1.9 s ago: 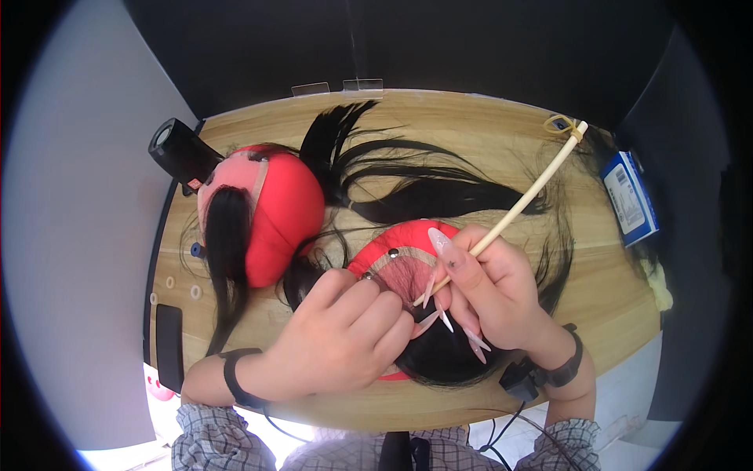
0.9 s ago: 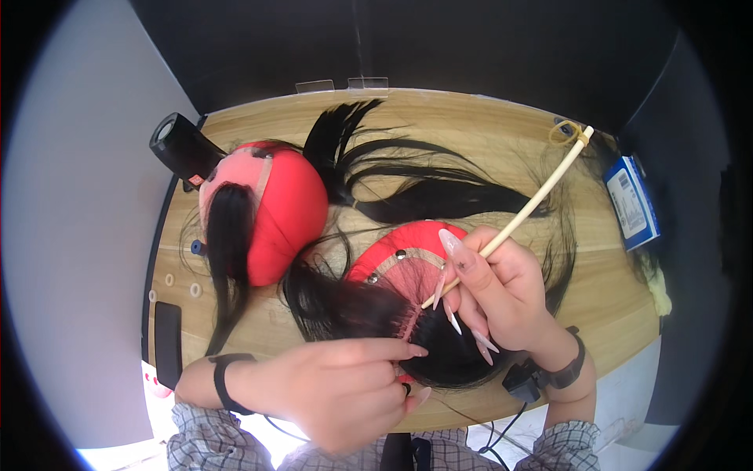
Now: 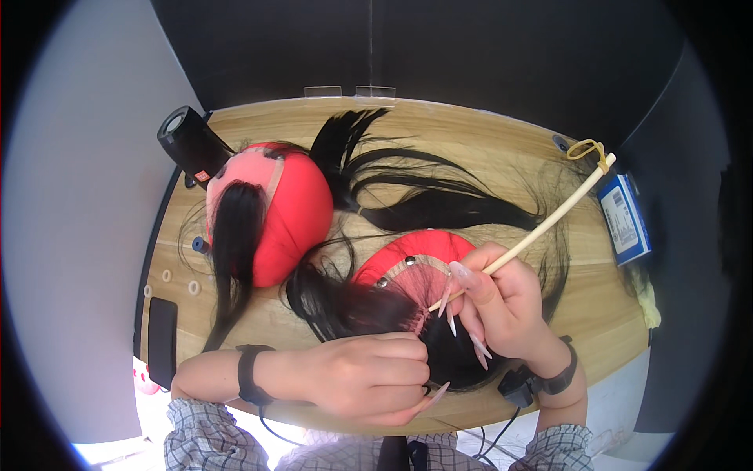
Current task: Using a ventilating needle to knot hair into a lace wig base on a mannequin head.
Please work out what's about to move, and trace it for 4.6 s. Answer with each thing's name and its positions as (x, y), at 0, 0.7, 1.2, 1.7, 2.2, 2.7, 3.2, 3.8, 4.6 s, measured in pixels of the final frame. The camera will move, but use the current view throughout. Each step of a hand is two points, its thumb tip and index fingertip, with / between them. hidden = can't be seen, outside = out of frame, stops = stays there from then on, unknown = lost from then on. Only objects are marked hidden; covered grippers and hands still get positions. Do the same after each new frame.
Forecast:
wooden-handled ventilating needle with rubber band: (533, 237) (538, 244) (541, 250) (536, 239) (534, 243) (533, 244) (547, 252) (539, 254) (535, 262)
thin lock of black hair: (426, 390) (424, 391) (422, 390) (420, 394) (417, 396) (405, 417) (413, 427) (417, 421) (419, 427)
left hand: (424, 388)/(400, 392) (425, 388)/(402, 392) (423, 387)/(400, 391) (422, 390)/(400, 392) (418, 390)/(398, 392) (412, 412)/(381, 412) (410, 425)/(393, 425) (414, 421)/(399, 417) (416, 430)/(401, 423)
right hand: (462, 272)/(452, 287) (465, 278)/(449, 288) (461, 281)/(447, 291) (471, 272)/(458, 282) (477, 272)/(460, 286) (481, 273)/(461, 287) (482, 279)/(462, 293) (490, 277)/(468, 296) (481, 287)/(460, 303)

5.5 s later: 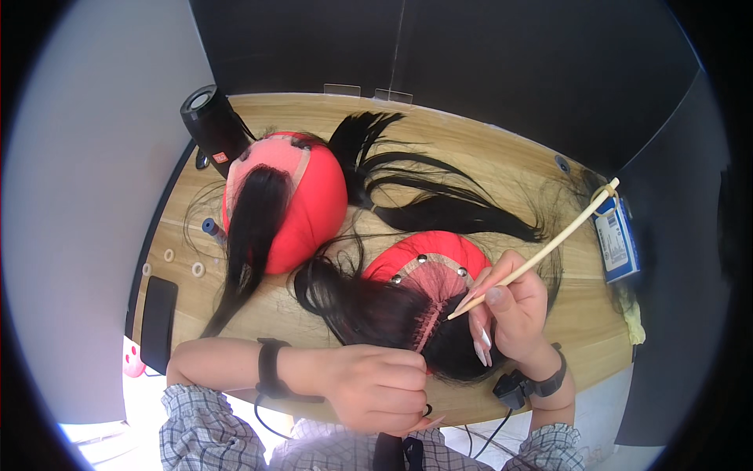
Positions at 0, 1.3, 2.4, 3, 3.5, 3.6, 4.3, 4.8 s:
wooden-handled ventilating needle with rubber band: (542, 253) (589, 266) (585, 175) (637, 204) (681, 250) (692, 254) (491, 326) (625, 309)
thin lock of black hair: (427, 410) hidden (125, 284) (197, 315) hidden hidden hidden hidden
left hand: (432, 410)/(397, 408) (428, 344)/(412, 357) (90, 166)/(148, 178) (189, 101)/(199, 201) (498, 270)/(449, 322) (503, 260)/(449, 318) (430, 243)/(431, 310) (478, 316)/(419, 335)
right hand: (480, 287)/(483, 289) (508, 278)/(517, 278) (515, 200)/(514, 221) (548, 204)/(542, 213) (657, 201)/(631, 206) (693, 214)/(668, 203) (432, 293)/(430, 278) (614, 212)/(610, 227)

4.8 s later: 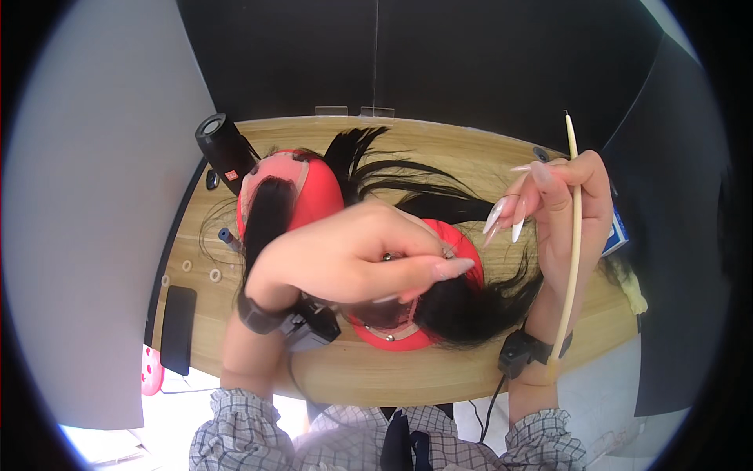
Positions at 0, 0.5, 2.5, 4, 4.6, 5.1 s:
wooden-handled ventilating needle with rubber band: (576, 245) (475, 282) (442, 294) (478, 280) (523, 239) (460, 269)
thin lock of black hair: hidden hidden hidden (348, 252) (351, 192) (399, 232)
left hand: (445, 262)/(403, 287) (439, 227)/(441, 240) (424, 194)/(396, 234) (425, 193)/(405, 222) (369, 126)/(365, 170) (418, 183)/(407, 232)
right hand: (544, 167)/(546, 181) (441, 258)/(434, 232) (419, 276)/(417, 258) (465, 266)/(457, 256) (515, 229)/(521, 216) (440, 228)/(449, 177)

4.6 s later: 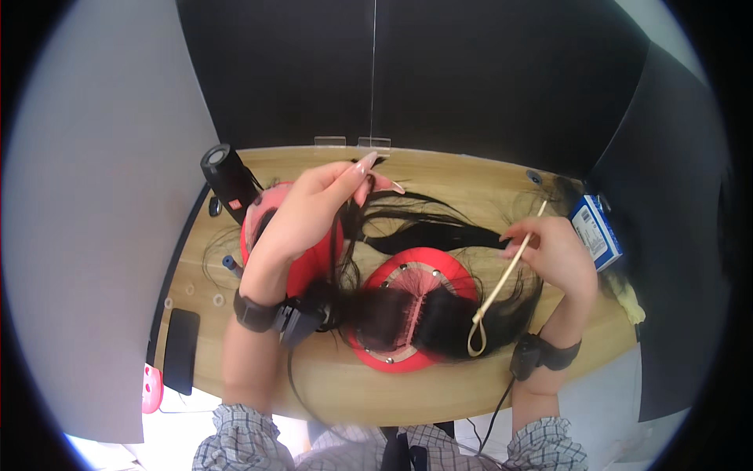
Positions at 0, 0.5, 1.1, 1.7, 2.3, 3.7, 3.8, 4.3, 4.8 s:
wooden-handled ventilating needle with rubber band: (514, 261) (452, 293) (456, 278) (523, 246) (473, 293) (553, 242) (555, 240) (551, 211) (447, 306)
thin lock of black hair: (349, 224) (395, 261) (423, 221) (345, 261) (428, 223) (321, 253) (312, 251) (305, 246) (353, 275)
left hand: (366, 162)/(362, 204) (412, 216)/(403, 261) (415, 205)/(406, 248) (335, 156)/(339, 216) (416, 206)/(409, 253) (290, 145)/(298, 208) (279, 139)/(291, 199) (273, 138)/(289, 193) (363, 180)/(376, 235)
right hand: (505, 252)/(511, 240) (433, 256)/(440, 210) (457, 234)/(450, 212) (534, 196)/(528, 191) (453, 264)/(460, 206) (511, 187)/(499, 188) (525, 185)/(515, 185) (550, 185)/(553, 172) (409, 257)/(394, 214)

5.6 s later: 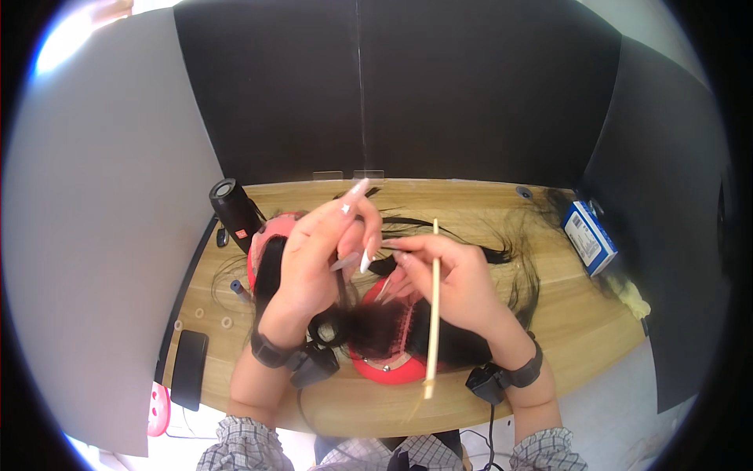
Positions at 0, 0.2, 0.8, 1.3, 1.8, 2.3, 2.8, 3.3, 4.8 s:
wooden-handled ventilating needle with rubber band: (435, 307) (500, 265) (531, 218) (437, 304) (449, 294) (449, 297) (462, 304) (450, 306) (468, 243)
thin lock of black hair: (340, 283) (302, 264) (306, 267) (404, 271) (397, 257) (341, 271) (402, 246) (411, 255) hidden
left hand: (340, 205)/(373, 228) (291, 186)/(325, 155) (324, 184)/(333, 230) (402, 246)/(390, 270) (400, 237)/(400, 277) (346, 197)/(363, 236) (388, 232)/(418, 240) (408, 247)/(430, 246) (437, 371)/(416, 368)
right hand: (407, 258)/(394, 244) (463, 214)/(449, 207) (530, 194)/(533, 161) (415, 260)/(407, 242) (430, 244)/(423, 233) (426, 249)/(419, 242) (429, 274)/(421, 225) (430, 259)/(423, 238) (430, 278)/(426, 287)

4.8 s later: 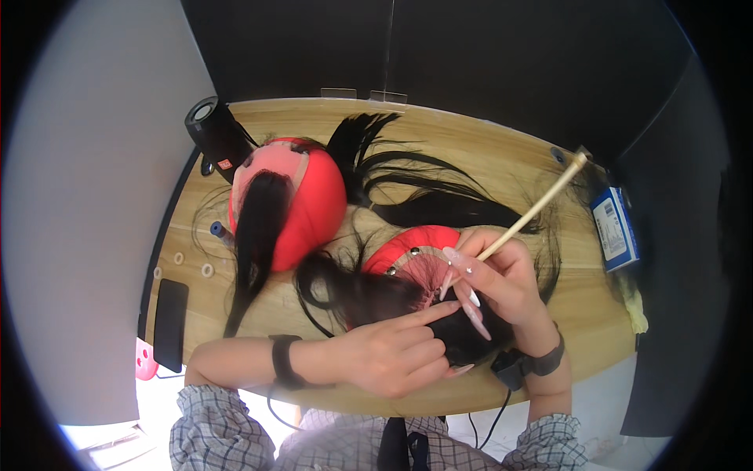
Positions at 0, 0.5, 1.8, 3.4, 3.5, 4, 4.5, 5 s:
wooden-handled ventilating needle with rubber band: (518, 225) (526, 222) (548, 268) (550, 293) (549, 291) (547, 305) (547, 288) (543, 272)
right hand: (462, 261)/(454, 269) (459, 269)/(451, 274) (446, 288)/(453, 288) (444, 294)/(451, 297) (444, 294)/(451, 298) (439, 298)/(451, 298) (443, 294)/(452, 295) (446, 289)/(457, 288)

